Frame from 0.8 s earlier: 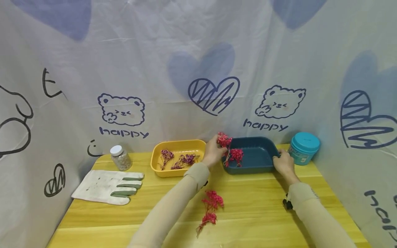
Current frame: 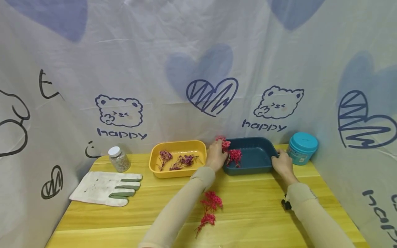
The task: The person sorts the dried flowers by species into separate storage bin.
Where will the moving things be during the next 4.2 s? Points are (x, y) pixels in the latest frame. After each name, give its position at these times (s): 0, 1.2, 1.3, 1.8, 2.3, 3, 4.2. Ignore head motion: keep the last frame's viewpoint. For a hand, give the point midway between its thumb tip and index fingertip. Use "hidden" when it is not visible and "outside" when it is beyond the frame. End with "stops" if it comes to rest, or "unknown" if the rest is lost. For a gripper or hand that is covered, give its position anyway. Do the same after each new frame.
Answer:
red dried flower bunch: (210, 209) (210, 209) (210, 209) (210, 209) (210, 209) (213, 211) (217, 202)
left hand: (223, 146) (224, 149) (224, 148) (214, 145) (215, 162) (219, 197) (220, 192)

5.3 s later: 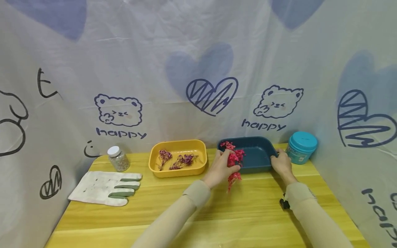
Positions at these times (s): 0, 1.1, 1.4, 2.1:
red dried flower bunch: (234, 167) (242, 149) (240, 146) (251, 151)
left hand: (234, 157) (240, 138) (237, 135) (250, 142)

